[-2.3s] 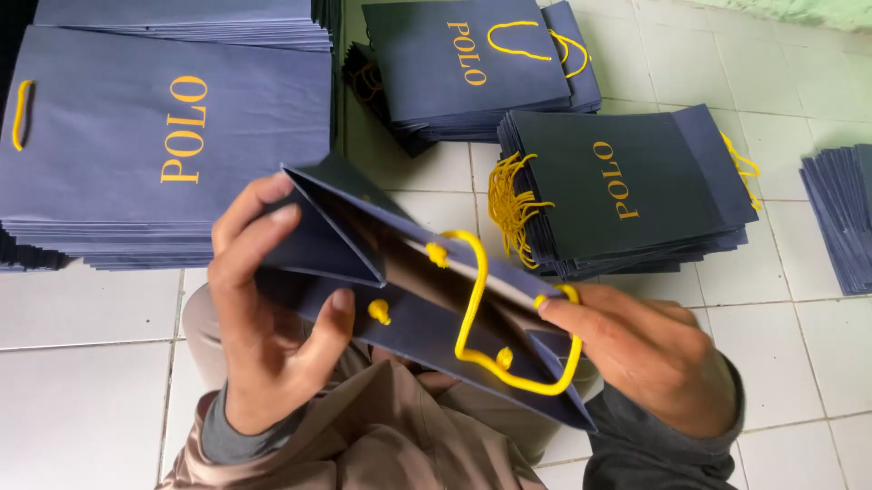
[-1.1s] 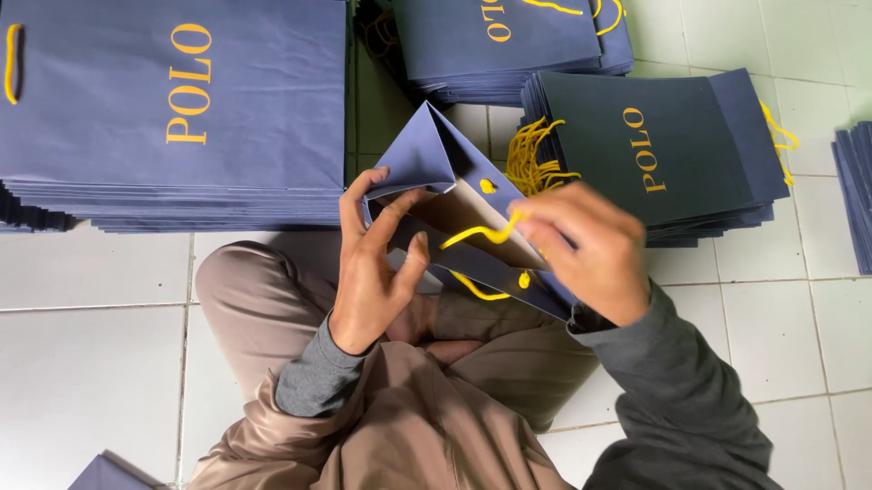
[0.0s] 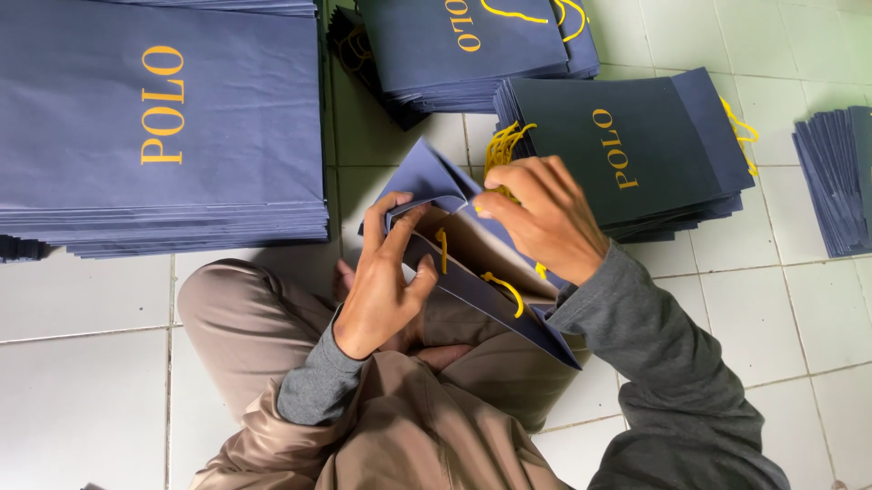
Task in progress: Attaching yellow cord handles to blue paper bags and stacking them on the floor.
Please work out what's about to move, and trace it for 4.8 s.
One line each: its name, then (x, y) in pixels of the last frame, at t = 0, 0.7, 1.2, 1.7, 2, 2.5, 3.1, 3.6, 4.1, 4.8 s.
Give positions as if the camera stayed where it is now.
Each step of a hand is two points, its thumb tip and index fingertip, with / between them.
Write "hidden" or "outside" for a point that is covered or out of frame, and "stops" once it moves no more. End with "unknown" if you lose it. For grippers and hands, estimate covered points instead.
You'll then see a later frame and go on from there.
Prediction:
blue POLO paper bag with yellow handles: (470, 252) (471, 236) (491, 250) (477, 250) (451, 253) (389, 267) (412, 257) (265, 158) (144, 96) (151, 124)
left hand: (429, 261)/(431, 204) (421, 242)/(419, 190) (432, 248)/(429, 196) (437, 247)/(443, 197) (399, 233)/(398, 202) (373, 255)/(379, 245) (346, 281)/(346, 248) (15, 219)/outside outside (150, 75)/(101, 21)
right hand: (482, 196)/(481, 202) (546, 250)/(525, 236) (637, 218)/(643, 202) (507, 251)/(496, 251) (483, 232)/(452, 184) (401, 259)/(392, 200) (457, 239)/(477, 230) (450, 204)/(451, 175) (293, 143)/(312, 104) (426, 199)/(437, 164)

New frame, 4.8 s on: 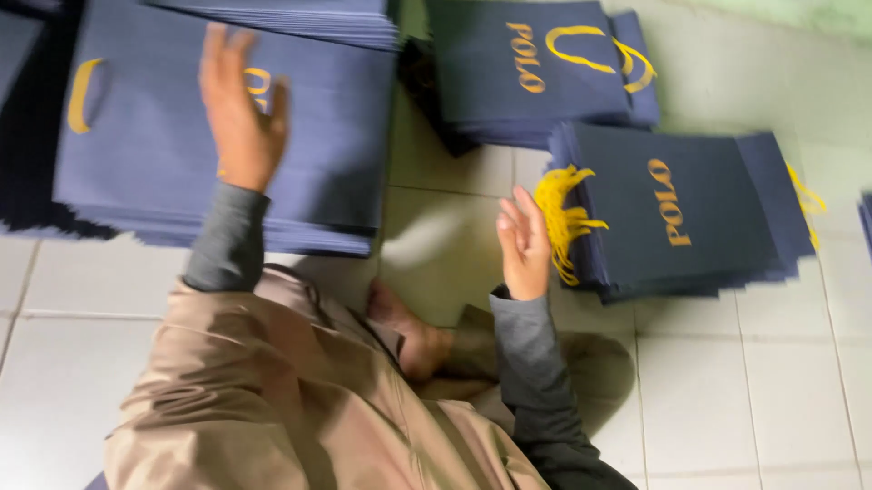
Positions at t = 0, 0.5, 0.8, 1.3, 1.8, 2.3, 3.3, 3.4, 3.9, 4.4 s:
blue POLO paper bag with yellow handles: (674, 204) (671, 214) (665, 214) (535, 274) (519, 301) (516, 277) (525, 296) (528, 312) (534, 304) (534, 303)
left hand: (277, 87)/(252, 39) (568, 205)/(570, 176) (626, 164)/(596, 95) (515, 302)/(484, 223) (492, 289)/(480, 268) (503, 281)/(496, 248) (506, 296)/(507, 255) (509, 299)/(512, 259) (508, 290)/(510, 247) (509, 292)/(511, 248)
right hand: (503, 227)/(518, 195) (627, 260)/(629, 248) (757, 289)/(763, 272) (700, 338)/(708, 320) (630, 347)/(621, 249) (518, 286)/(494, 275) (564, 296)/(559, 292) (548, 289)/(534, 278) (558, 276)/(548, 275) (550, 264)/(553, 279)

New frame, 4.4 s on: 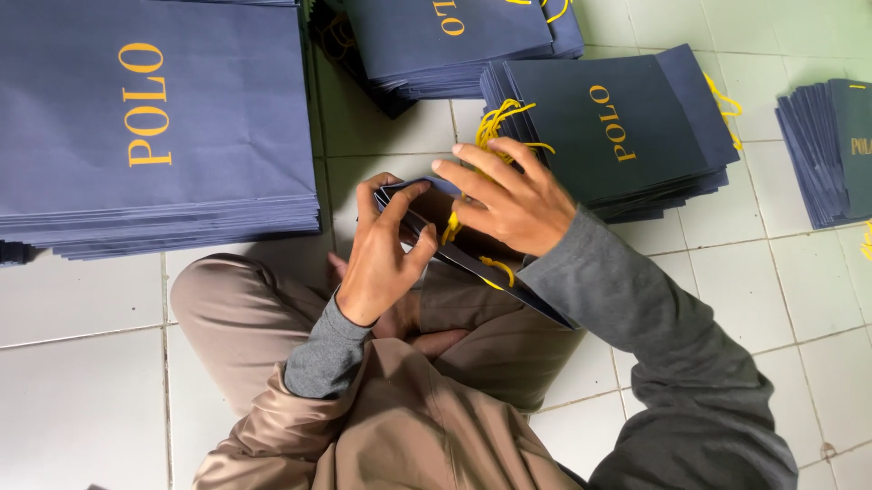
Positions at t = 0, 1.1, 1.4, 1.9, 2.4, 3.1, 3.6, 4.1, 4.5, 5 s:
blue POLO paper bag with yellow handles: (147, 106) (147, 106) (147, 106) (147, 106) (147, 106) (162, 128) (156, 123) outside outside (32, 377)
blue POLO paper bag with yellow handles: (470, 248) (497, 268) (491, 248) (440, 215) (125, 70) (149, 97) (158, 95) outside (78, 404) (104, 93)
left hand: (429, 227)/(424, 183) (435, 234)/(441, 188) (434, 213)/(443, 171) (255, 147)/(275, 111) outside outside outside outside outside outside
right hand: (460, 189)/(466, 203) (509, 214)/(507, 212) (532, 210)/(525, 172) (447, 166)/(433, 149) (319, 97)/(331, 61) (303, 96)/(326, 69) (321, 87)/(337, 64) (204, 318)/(214, 277) (195, 335)/(189, 306) (267, 90)/(296, 59)

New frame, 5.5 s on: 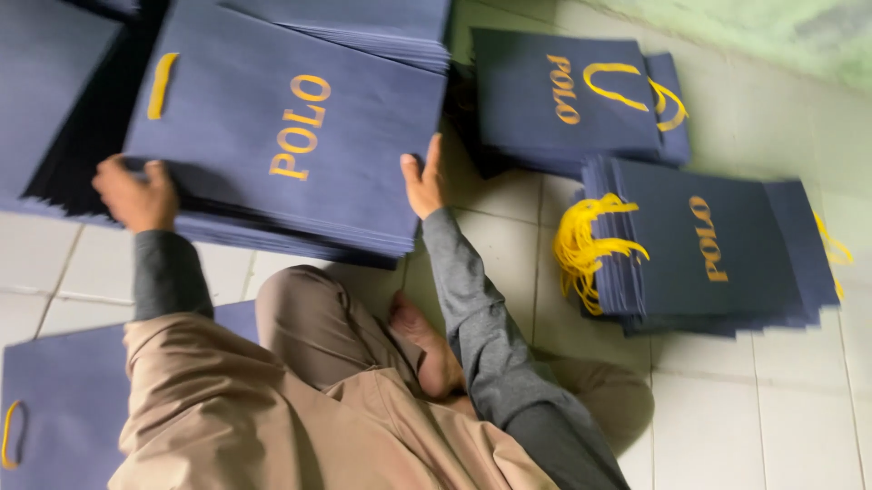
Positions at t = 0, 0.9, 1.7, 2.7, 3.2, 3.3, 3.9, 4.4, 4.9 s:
blue POLO paper bag with yellow handles: (293, 125) (326, 143) stops
blue POLO paper bag with yellow handles: (708, 241) (691, 211) (603, 253) (541, 277) (540, 290) (541, 288) (537, 277) (533, 277) (543, 278)
left hand: (154, 166)/(123, 154) (576, 259)/(579, 228) (471, 252)/(434, 188) (509, 279)/(530, 248) (507, 283)/(526, 246) (508, 282)/(528, 245) (496, 272)/(513, 232) (493, 275)/(514, 236) (506, 281)/(530, 241)
right hand: (404, 158)/(434, 139) (714, 258)/(709, 260) (758, 329)/(748, 350) (549, 320)/(539, 299) (571, 289)/(562, 286) (551, 311)/(539, 295) (579, 357)/(570, 343) (572, 334)/(571, 329) (577, 268)/(563, 259)

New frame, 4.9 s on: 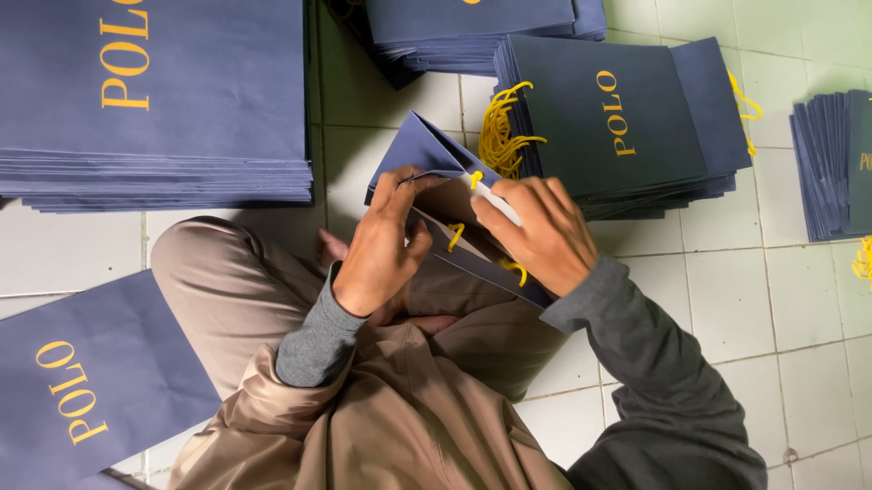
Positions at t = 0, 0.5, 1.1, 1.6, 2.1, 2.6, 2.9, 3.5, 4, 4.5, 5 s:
blue POLO paper bag with yellow handles: (461, 218) (471, 227) (485, 226) (480, 245) (503, 259) (488, 264) (277, 292) outside (99, 335) stops
blue POLO paper bag with yellow handles: (613, 116) (613, 116) (613, 116) (613, 116) (613, 116) (613, 116) (613, 116) (613, 116) (613, 116) (619, 115) (571, 97)
left hand: (418, 229)/(438, 178) (422, 218)/(439, 171) (405, 211)/(428, 169) (382, 193)/(407, 174) (393, 200)/(426, 165) (365, 191)/(402, 159) (2, 220)/outside outside (8, 254)/outside (490, 121)/(499, 99) (525, 88)/outside
right hand: (493, 203)/(475, 195) (531, 205)/(532, 202) (542, 222)/(534, 219) (545, 259)/(544, 254) (547, 247)/(548, 239) (605, 172)/(583, 143) (443, 187)/(415, 185) (122, 333)/(122, 266) (440, 216)/(434, 191) (564, 158)/(562, 160) (740, 206)/(726, 193)

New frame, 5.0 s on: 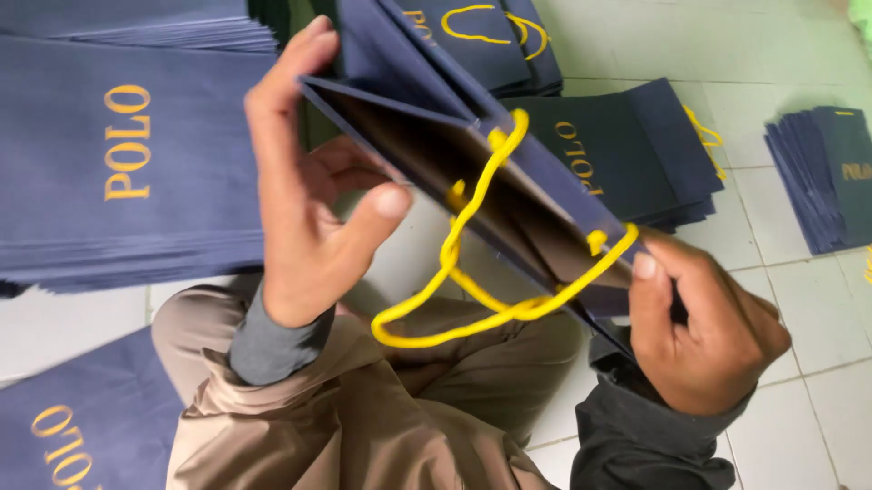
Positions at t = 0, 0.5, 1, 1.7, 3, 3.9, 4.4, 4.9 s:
blue POLO paper bag with yellow handles: (470, 177) (423, 284) (427, 269) (420, 270) (432, 266) (439, 266) (425, 273) (480, 247)
left hand: (411, 182)/(323, 48) (343, 266)/(324, 231) (339, 275)/(356, 236) (355, 274)/(364, 227) (367, 274)/(367, 225) (370, 267)/(370, 222) (371, 259)/(379, 213) (353, 254)/(375, 240)
right hand: (651, 254)/(636, 243) (497, 287)/(488, 279) (502, 276)/(525, 197) (432, 233)/(423, 223) (441, 244)/(433, 230) (487, 243)/(478, 246) (458, 270)/(451, 264) (539, 201)/(512, 184)

